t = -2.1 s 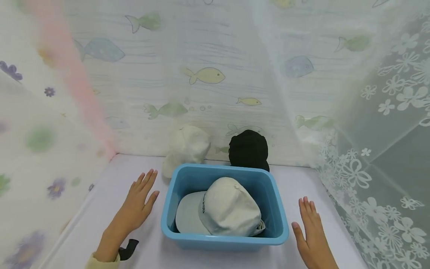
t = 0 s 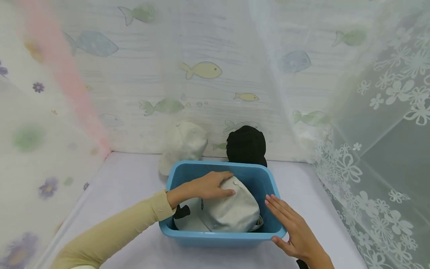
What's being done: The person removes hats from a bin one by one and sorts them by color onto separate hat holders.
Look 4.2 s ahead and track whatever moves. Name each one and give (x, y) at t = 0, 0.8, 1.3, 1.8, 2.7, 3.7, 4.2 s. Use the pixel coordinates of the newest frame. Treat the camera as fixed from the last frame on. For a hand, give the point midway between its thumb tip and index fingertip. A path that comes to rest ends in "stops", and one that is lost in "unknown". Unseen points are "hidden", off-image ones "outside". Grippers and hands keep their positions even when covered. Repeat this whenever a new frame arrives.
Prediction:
white baseball cap: (223, 207) (224, 207) (224, 207) (223, 206) (223, 202) (218, 177) (197, 135)
left hand: (232, 182) (234, 185) (232, 185) (230, 183) (225, 175) (215, 145) (191, 104)

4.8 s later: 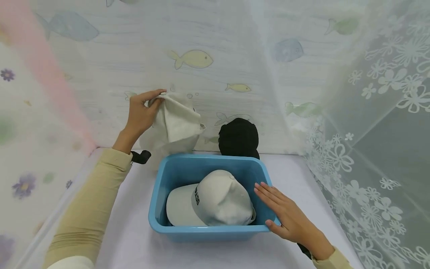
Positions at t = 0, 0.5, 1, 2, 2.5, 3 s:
white baseball cap: (174, 125) (177, 133) (178, 135) (177, 135) stops
left hand: (164, 94) (170, 108) (173, 112) (171, 117) (146, 121) (132, 139)

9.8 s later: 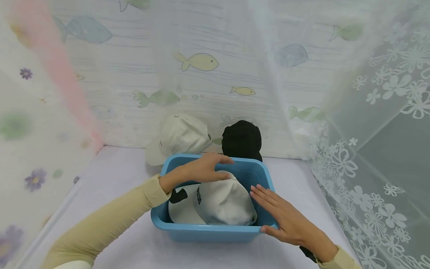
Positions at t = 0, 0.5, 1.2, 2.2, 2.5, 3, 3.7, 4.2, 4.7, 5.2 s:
left hand: (230, 170) (234, 183) (229, 183) (230, 178) (229, 178) (225, 174) (223, 181) (223, 183) (230, 180) (225, 188)
right hand: (252, 209) (260, 209) stops

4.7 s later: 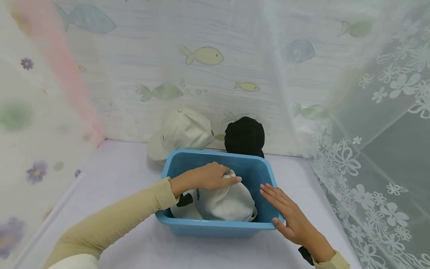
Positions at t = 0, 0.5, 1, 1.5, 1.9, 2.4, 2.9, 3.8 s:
white baseball cap: (220, 199) (220, 200) (223, 199) (222, 195) (221, 193) (220, 193) (218, 192) (208, 136)
left hand: (233, 176) (228, 184) (228, 183) (223, 176) (219, 172) (220, 171) (223, 166) (204, 99)

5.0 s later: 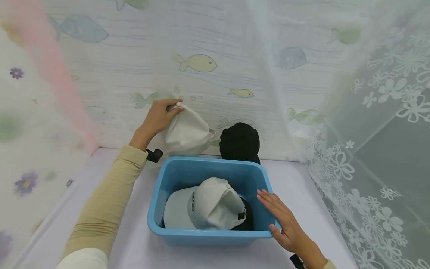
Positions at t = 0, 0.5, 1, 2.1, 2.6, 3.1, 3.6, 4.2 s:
white baseball cap: (184, 132) (182, 135) (181, 136) (175, 137) stops
left hand: (182, 105) (180, 112) (181, 115) (138, 131) (132, 149) (138, 153) (137, 150) (138, 148)
right hand: (261, 209) (260, 208) (261, 208) (239, 193) (207, 137) (201, 134) (201, 130) (200, 122)

